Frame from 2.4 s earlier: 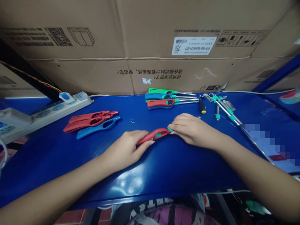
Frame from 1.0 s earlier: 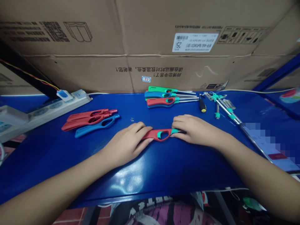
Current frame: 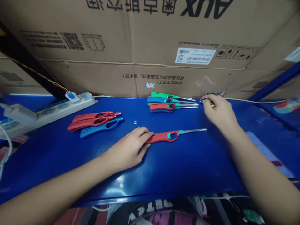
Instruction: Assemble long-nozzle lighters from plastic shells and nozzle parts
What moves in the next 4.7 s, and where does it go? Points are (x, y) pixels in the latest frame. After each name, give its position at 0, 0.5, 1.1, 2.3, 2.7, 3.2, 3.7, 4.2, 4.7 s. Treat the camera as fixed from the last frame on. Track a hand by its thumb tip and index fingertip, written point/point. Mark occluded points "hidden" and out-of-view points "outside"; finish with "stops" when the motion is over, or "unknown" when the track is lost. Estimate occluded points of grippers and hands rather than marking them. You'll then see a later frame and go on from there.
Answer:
red long-nozzle lighter: (172, 136) (162, 141) (161, 141) (173, 137) (173, 137) (173, 137) (173, 137) (163, 137) (168, 139)
black and yellow screwdriver: (210, 103) (161, 131) (159, 127) (178, 123) (184, 119) (185, 119) (178, 114) (172, 125) (175, 120)
tiny silver screw: hidden hidden hidden (145, 123) (155, 135) (155, 136) (158, 143) (160, 149) (159, 147)
left hand: (148, 143)/(156, 135) (153, 147)/(160, 140) (153, 147)/(160, 140) (145, 121)/(146, 120) (158, 138)/(156, 138) (159, 139)/(157, 139) (160, 146)/(160, 146) (162, 154)/(162, 155) (161, 158)/(163, 132)
right hand: (205, 102)/(199, 101) (162, 135)/(157, 128) (161, 131)/(155, 124) (182, 121)/(179, 119) (194, 107)/(186, 114) (192, 109)/(187, 116) (178, 109)/(178, 106) (169, 137)/(169, 110) (168, 128)/(170, 104)

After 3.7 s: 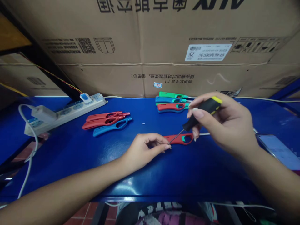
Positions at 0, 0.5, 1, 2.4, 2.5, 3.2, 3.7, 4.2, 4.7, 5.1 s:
red long-nozzle lighter: (183, 139) (173, 139) (178, 140) (177, 143) (177, 143) (179, 143) (178, 145) (180, 144) (179, 146) (182, 143)
black and yellow screwdriver: (196, 117) (188, 128) (187, 122) (185, 124) (185, 125) (184, 123) (170, 125) (172, 124) (179, 129) (175, 126)
tiny silver screw: (168, 144) (170, 150) (171, 149) (168, 144) (167, 144) hidden hidden hidden hidden hidden
left hand: (170, 147)/(170, 147) (172, 155)/(172, 156) (171, 160)/(173, 133) (168, 153)/(172, 140) (168, 153)/(172, 141) (169, 152)/(172, 141) (170, 157)/(173, 145) (171, 157)/(177, 145) (172, 158)/(176, 147) (172, 158)/(177, 145)
right hand: (191, 110)/(191, 107) (181, 139)/(182, 111) (179, 130)/(183, 105) (176, 132)/(182, 109) (177, 132)/(181, 108) (171, 127)/(178, 112) (166, 127)/(159, 111) (174, 123)/(163, 109) (171, 132)/(165, 116) (181, 125)/(165, 112)

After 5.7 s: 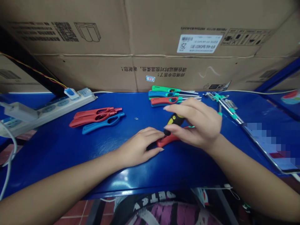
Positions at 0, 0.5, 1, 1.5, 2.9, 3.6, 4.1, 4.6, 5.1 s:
black and yellow screwdriver: (172, 122) (164, 124) (174, 122) (167, 119) (165, 119) (163, 122) (165, 125) (169, 124) (165, 131)
right hand: (166, 124)/(159, 110) (168, 122)/(152, 110) (164, 126)/(158, 110) (175, 114)/(155, 102) (174, 117)/(154, 104) (171, 119)/(152, 109) (164, 133)/(153, 122) (162, 130)/(157, 115) (164, 135)/(153, 123)

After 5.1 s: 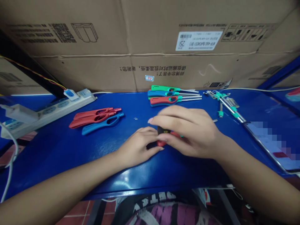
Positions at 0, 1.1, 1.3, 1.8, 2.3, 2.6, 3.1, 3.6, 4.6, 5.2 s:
red long-nozzle lighter: (173, 134) (167, 141) (176, 133) (171, 137) (168, 139) (179, 132) (172, 114) (173, 109) stops
black and yellow screwdriver: (163, 131) (165, 125) (171, 130) (165, 123) (163, 126) (190, 102) (229, 83) (219, 92) hidden hidden
blue long-nozzle lighter: (168, 94) (168, 94) (168, 94) (168, 94) (168, 94) (168, 94) (168, 94) (168, 94) (176, 91) (172, 91)
red long-nozzle lighter: (172, 99) (172, 99) (172, 99) (172, 99) (172, 99) (172, 99) (172, 99) (172, 99) (178, 97) (175, 98)
left hand: (164, 147)/(164, 145) (165, 148)/(166, 143) (165, 148)/(167, 142) (166, 148)/(167, 144) (165, 148)/(165, 145) (160, 146)/(168, 135) (154, 119)/(160, 114) (155, 112)/(159, 109) (169, 110)/(164, 93) (169, 109)/(164, 94)
right hand: (162, 135)/(150, 124) (165, 128)/(150, 115) (158, 138)/(155, 125) (172, 122)/(150, 113) (166, 124)/(149, 117) (177, 108)/(185, 96) (220, 81)/(221, 81) (211, 92)/(209, 92) (198, 96)/(196, 91) (192, 92)/(194, 88)

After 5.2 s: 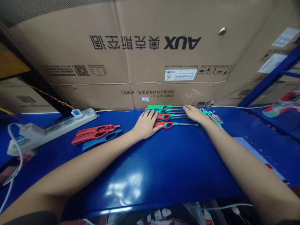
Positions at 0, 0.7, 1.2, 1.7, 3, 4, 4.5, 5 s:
red plastic shell half: (95, 128) (95, 128) (95, 128) (95, 128) (95, 128) (99, 122) (131, 127) (152, 143)
red plastic shell half: hidden hidden hidden hidden (99, 132) (102, 127) (136, 135) (153, 152)
right hand: (182, 110)/(184, 107) (183, 108)/(184, 105) (169, 127)/(171, 112) unknown

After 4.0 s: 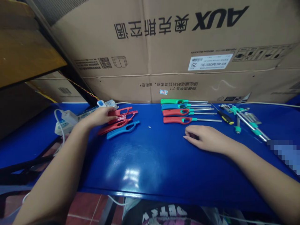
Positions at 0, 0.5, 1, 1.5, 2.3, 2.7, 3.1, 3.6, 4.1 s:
red plastic shell half: (120, 112) (150, 118) (171, 137) (188, 126) (190, 147) (183, 145) (180, 145) (181, 146) (183, 146)
red plastic shell half: (122, 117) (154, 128) (171, 146) (174, 145) (181, 133) (177, 133) (176, 133) (177, 134) (173, 133)
left hand: (120, 118)/(116, 116) (146, 125)/(144, 123) (168, 146)/(168, 134) (164, 150)/(169, 128) (174, 146)/(177, 137) (171, 146)/(175, 144) (167, 145)/(170, 141) (167, 140)/(172, 140) (172, 149)/(176, 142)
right hand: (186, 137)/(191, 140) (188, 136)/(182, 127) (183, 142)/(184, 141) (202, 117)/(205, 124) (196, 137)/(203, 142) (192, 144)/(188, 140) (191, 143)/(190, 140) (190, 143)/(190, 141) (238, 118)/(242, 117)

